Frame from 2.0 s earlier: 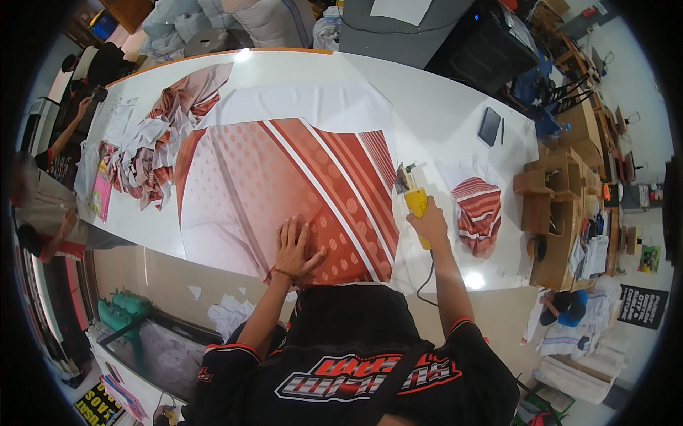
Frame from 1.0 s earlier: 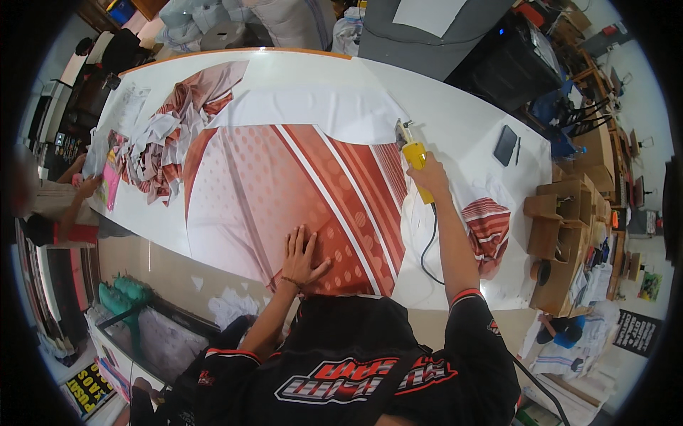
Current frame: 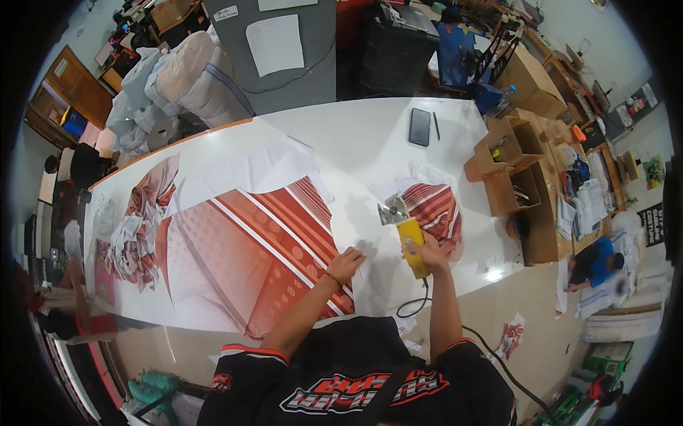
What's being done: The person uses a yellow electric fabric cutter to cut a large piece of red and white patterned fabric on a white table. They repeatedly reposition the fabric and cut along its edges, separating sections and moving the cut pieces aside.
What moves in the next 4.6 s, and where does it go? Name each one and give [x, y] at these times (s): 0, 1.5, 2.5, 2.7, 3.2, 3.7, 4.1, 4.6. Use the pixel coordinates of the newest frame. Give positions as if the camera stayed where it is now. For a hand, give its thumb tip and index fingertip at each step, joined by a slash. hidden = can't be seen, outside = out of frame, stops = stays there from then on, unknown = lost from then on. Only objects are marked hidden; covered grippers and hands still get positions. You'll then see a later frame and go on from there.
yellow electric fabric cutter: [409, 232] [380, 248] stops
large red and white patterned fabric panel: [256, 250] [280, 281] [203, 216] [239, 266] [235, 277] [248, 255] [211, 180] [235, 226]
left hand: [358, 266]/[364, 258] [323, 341]/[331, 339] [68, 294]/[58, 268] [150, 344]/[145, 320] [145, 337]/[141, 325] [117, 259]/[121, 250] [53, 234]/[55, 212] [194, 318]/[195, 308]
right hand: [404, 246]/[406, 236] [356, 255]/[351, 240] [401, 168]/[385, 115] [407, 274]/[393, 251] [385, 283]/[380, 269] [370, 159]/[362, 142] [370, 116]/[338, 67] [387, 258]/[367, 240]

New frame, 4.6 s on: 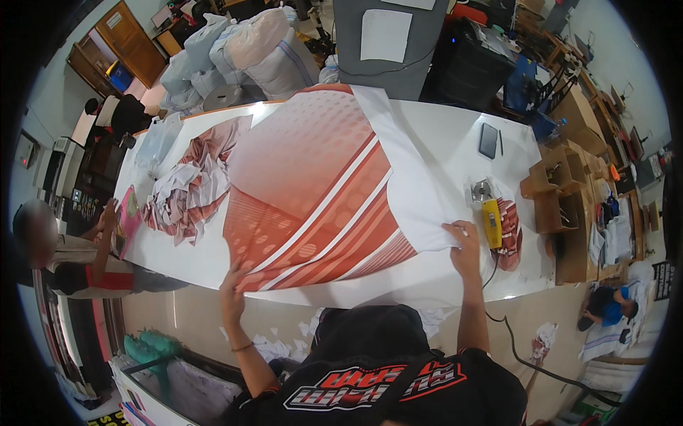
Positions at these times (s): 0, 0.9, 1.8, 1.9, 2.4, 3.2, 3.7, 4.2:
yellow electric fabric cutter: [490, 218] [493, 209] [458, 264] [459, 270] [456, 287] [430, 320] [433, 309] [428, 301]
large red and white patterned fabric panel: [315, 192] [318, 195] [312, 203] [315, 208] [316, 211] [320, 219] stops
left hand: [246, 278]/[249, 268] [361, 267]/[359, 254] [325, 287]/[290, 264] [329, 296]/[293, 273] [317, 286]/[292, 255] [325, 289]/[301, 257] stops
right hand: [458, 246]/[446, 225] [482, 225]/[494, 217] [445, 281]/[456, 275] [449, 286]/[460, 279] [448, 301]/[462, 298] [427, 336]/[441, 326] [431, 323]/[446, 310] [431, 315]/[445, 303]

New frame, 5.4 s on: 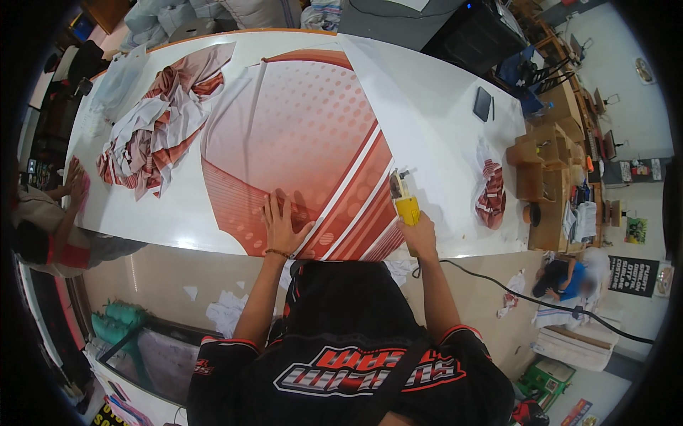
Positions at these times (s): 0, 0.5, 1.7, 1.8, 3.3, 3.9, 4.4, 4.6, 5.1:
yellow electric fabric cutter: [407, 208] [405, 188] [421, 227] [420, 229] [393, 129] [375, 81] [367, 60] [383, 85] [442, 229]
left hand: [313, 225]/[287, 193] [311, 223]/[289, 190] [330, 259]/[320, 220] [332, 258]/[323, 222] [330, 234]/[326, 217] [330, 233]/[327, 217] [330, 233]/[324, 215] [324, 232]/[305, 204] [319, 209]/[293, 185]
right hand: [400, 221]/[414, 219] [395, 199]/[412, 204] [412, 240]/[426, 234] [411, 241]/[425, 234] [388, 149]/[404, 144] [373, 100]/[391, 97] [366, 80]/[380, 77] [380, 103]/[388, 100] [441, 241]/[440, 239]

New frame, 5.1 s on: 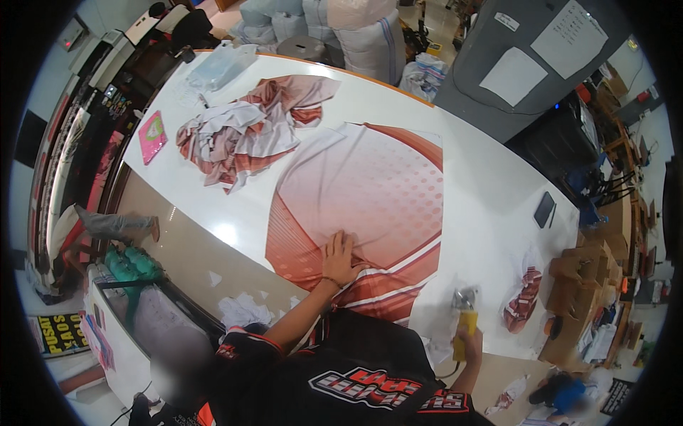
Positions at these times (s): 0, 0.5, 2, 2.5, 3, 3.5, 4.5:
yellow electric fabric cutter: [466, 319] [462, 336] [494, 357] [498, 320] [520, 293] [521, 300] [521, 300]
large red and white patterned fabric panel: [361, 218] [272, 143] [231, 134] stops
smaller red and white striped fabric piece: [523, 295] [523, 295] [493, 279] [367, 202] [350, 201] [390, 233] [495, 226]
left hand: [366, 265]/[352, 235] [229, 141]/[219, 148] [434, 268]/[440, 271] [387, 235]/[380, 220] [364, 216]/[357, 211] [423, 282]/[430, 274] [457, 274]/[448, 248]
right hand: [462, 330]/[461, 327] [454, 342]/[454, 339] [483, 357]/[482, 357] [487, 324]/[485, 323] [510, 296]/[513, 298] [437, 290]/[449, 270] [581, 239]/[578, 210]

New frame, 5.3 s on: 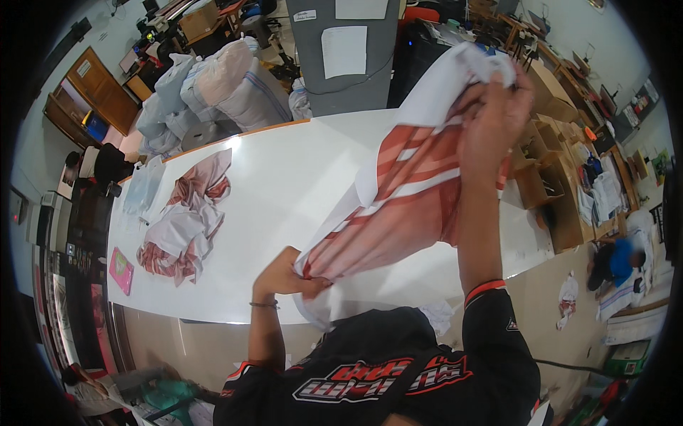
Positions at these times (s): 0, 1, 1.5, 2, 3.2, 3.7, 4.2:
smaller red and white striped fabric piece: [406, 192] [379, 193] [363, 217] [369, 222] [382, 208] [379, 210] hidden
left hand: [324, 279]/[326, 265] [363, 286]/[362, 252] [354, 250]/[350, 226] [348, 179]/[346, 161] unknown
right hand: [492, 76]/[500, 63] [470, 232]/[475, 228] [421, 241]/[433, 225] [414, 242]/[425, 228] [411, 240]/[424, 227] [420, 231]/[437, 216] [393, 268]/[407, 254]

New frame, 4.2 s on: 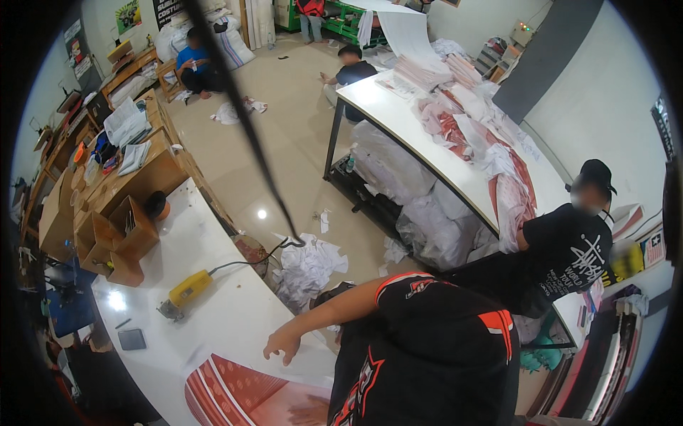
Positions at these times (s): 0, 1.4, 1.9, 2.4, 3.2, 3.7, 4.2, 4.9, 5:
yellow electric fabric cutter: [187, 291] [187, 281] [196, 292] [234, 320] [279, 315] [298, 333] [288, 349] [281, 356] [280, 357]
smaller red and white striped fabric piece: hidden [279, 405] [278, 402] [270, 409] [294, 401] [304, 420] stops
right hand: [287, 366]/[266, 358] [194, 285]/[191, 278] [205, 300]/[206, 295] [249, 323]/[236, 311] [298, 318]/[280, 304] [317, 330]/[294, 320] [306, 345]/[284, 336] [296, 359]/[278, 344] [295, 359]/[278, 344]

